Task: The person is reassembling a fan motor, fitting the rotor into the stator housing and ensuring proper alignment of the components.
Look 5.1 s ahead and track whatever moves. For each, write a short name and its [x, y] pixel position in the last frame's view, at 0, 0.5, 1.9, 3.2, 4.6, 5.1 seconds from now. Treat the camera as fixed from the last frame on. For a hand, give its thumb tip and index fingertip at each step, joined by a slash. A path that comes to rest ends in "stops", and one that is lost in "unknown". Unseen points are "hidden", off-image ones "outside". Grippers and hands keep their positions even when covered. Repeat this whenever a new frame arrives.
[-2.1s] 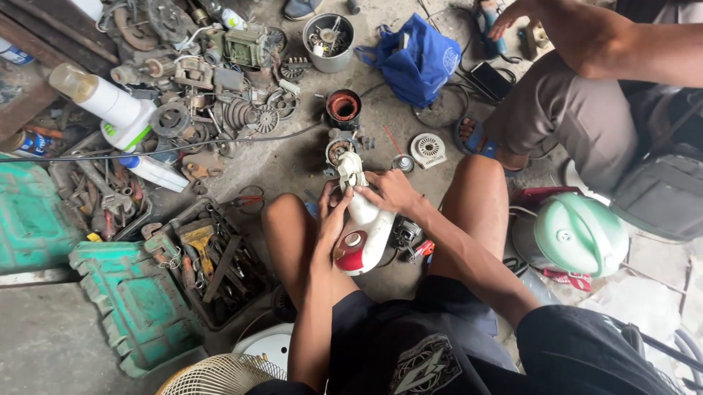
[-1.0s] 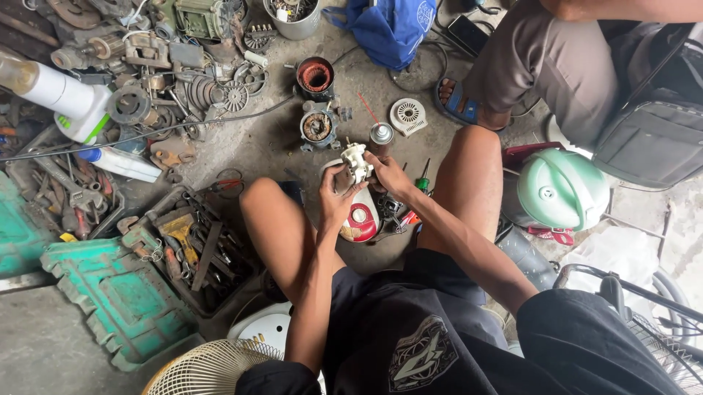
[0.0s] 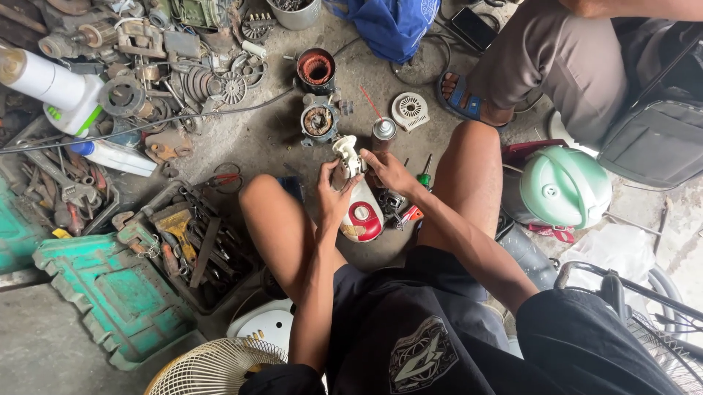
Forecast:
left hand: [362, 177]/[340, 163] [359, 178]/[344, 166] [353, 169]/[341, 162] [357, 172]/[334, 154] [363, 174]/[344, 155] [351, 163]/[337, 164]
right hand: [364, 150]/[370, 175] [362, 162]/[367, 168] [366, 146]/[377, 175] [359, 160]/[362, 156] [359, 153]/[369, 178] [354, 163]/[368, 184]

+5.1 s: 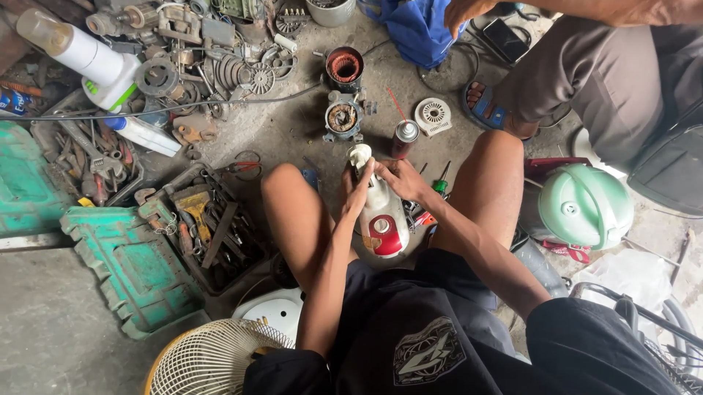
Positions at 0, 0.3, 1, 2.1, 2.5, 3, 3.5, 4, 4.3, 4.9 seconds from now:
white and red plastic fan stand: [378, 206] [381, 207] [369, 199] [376, 210] [377, 209] [374, 204] [375, 202] [375, 195] [362, 161] [374, 152]
left hand: [374, 160]/[359, 161] [372, 170]/[356, 167] [333, 156]/[348, 151] [370, 163]/[359, 159] [371, 169]/[352, 166] [380, 165]/[361, 163] [370, 159]/[356, 159] [374, 166]/[357, 157] [397, 174]/[368, 154] [365, 155]/[381, 145]
right hand: [376, 161]/[388, 183] [376, 158]/[387, 184] [417, 135]/[403, 155] [373, 168]/[385, 188] [376, 165]/[389, 189] [383, 163]/[393, 191] [392, 152]/[391, 186] [390, 150]/[382, 159] [382, 187]/[379, 139] [376, 181]/[386, 149]

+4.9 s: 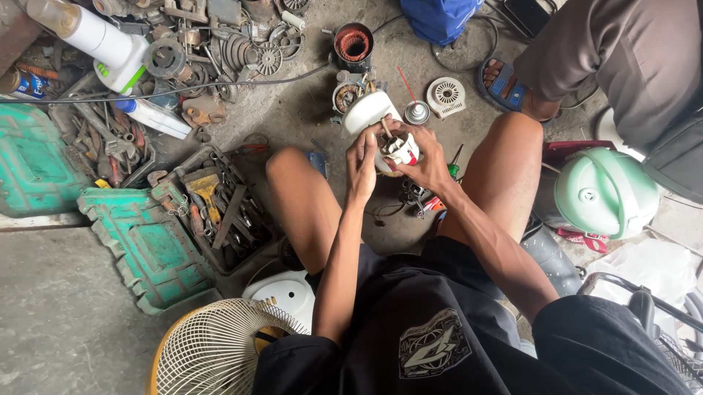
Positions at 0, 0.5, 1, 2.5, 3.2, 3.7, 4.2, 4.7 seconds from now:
white and red plastic fan stand: [384, 132] [389, 113] [390, 113] [371, 121] [331, 135] [333, 150] [342, 156] [353, 168]
left hand: [375, 134]/[392, 124] [408, 161]/[405, 150] [408, 168]/[404, 152] [366, 148]/[340, 120] [299, 126]/[309, 121] [289, 138]/[306, 128] [296, 134]/[331, 125] [356, 134]/[335, 135]
right hand: [386, 162]/[397, 128] [397, 153]/[412, 129] [394, 161]/[413, 130] [380, 157]/[395, 155] [420, 122]/[428, 126] [403, 168]/[419, 166] [415, 160]/[419, 162] [414, 160]/[422, 164]

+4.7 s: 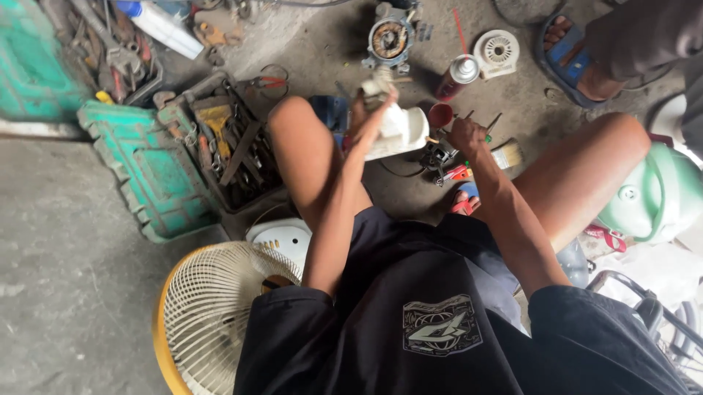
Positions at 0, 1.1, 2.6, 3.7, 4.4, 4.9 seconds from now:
white and red plastic fan stand: [390, 123] [405, 149] [393, 146] [405, 128] [387, 93] [398, 122]
left hand: [404, 85]/[377, 81] [236, 148]/[232, 153] outside [392, 119]/[399, 97] [362, 67]/[349, 31] [396, 89]/[392, 60]
right hand: [452, 126]/[459, 132] [418, 164]/[420, 152] [414, 155]/[418, 143] [467, 132]/[467, 130] [481, 133]/[477, 134] [420, 131]/[423, 110]

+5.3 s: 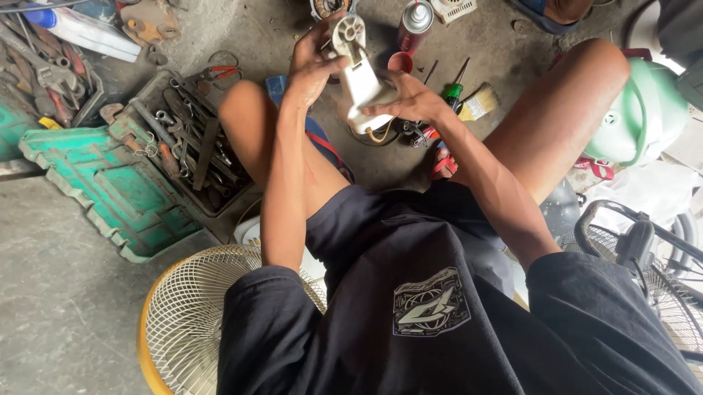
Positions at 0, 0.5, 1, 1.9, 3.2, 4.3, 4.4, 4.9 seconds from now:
white and red plastic fan stand: [360, 79] [328, 67] [292, 58] [300, 57] [326, 85] [379, 134] [388, 128] [397, 112]
gray metal fan motor with shaft: [409, 128] [409, 128] [406, 107] [407, 112] [404, 115] hidden hidden hidden
left hand: [348, 63]/[343, 22] [303, 31]/[297, 12] [230, 28]/[260, 12] [257, 29]/[252, 16] [312, 51]/[291, 13] [384, 93]/[404, 62] [386, 89]/[404, 54] [386, 65]/[384, 25]
right hand: [368, 117]/[370, 83] [432, 63]/[437, 64] [417, 96]/[432, 107] [412, 100]/[424, 98] [412, 126]/[427, 112] [438, 30]/outside [438, 32]/outside [446, 40]/outside

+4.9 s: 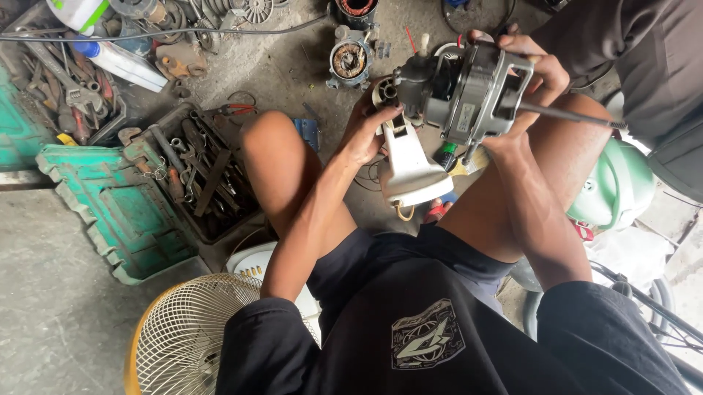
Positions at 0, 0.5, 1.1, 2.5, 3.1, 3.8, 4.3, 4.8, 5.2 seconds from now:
white and red plastic fan stand: [406, 156] [396, 171] [397, 161] [405, 159] [421, 161] [421, 158] [402, 152] [406, 152] [400, 158]
gray metal fan motor with shaft: [467, 93] [456, 135] [507, 66] [483, 48] [441, 64] [425, 73] [449, 64] [449, 71] [463, 87]
left hand: [400, 115]/[401, 81] [398, 112]/[400, 90] [409, 140]/[415, 83] [430, 121]/[422, 87] [430, 109]/[409, 74] [421, 105]/[410, 80] [427, 106]/[405, 85] [422, 105]/[410, 82] [417, 118]/[412, 93]
right hand: [456, 100]/[526, 67] [521, 119]/[492, 112] [470, 109]/[562, 3] [437, 83]/[555, 8] [424, 76]/[485, 29] [418, 84]/[454, 55] [420, 101]/[491, 21] [455, 121]/[485, 32] [445, 127]/[483, 44]

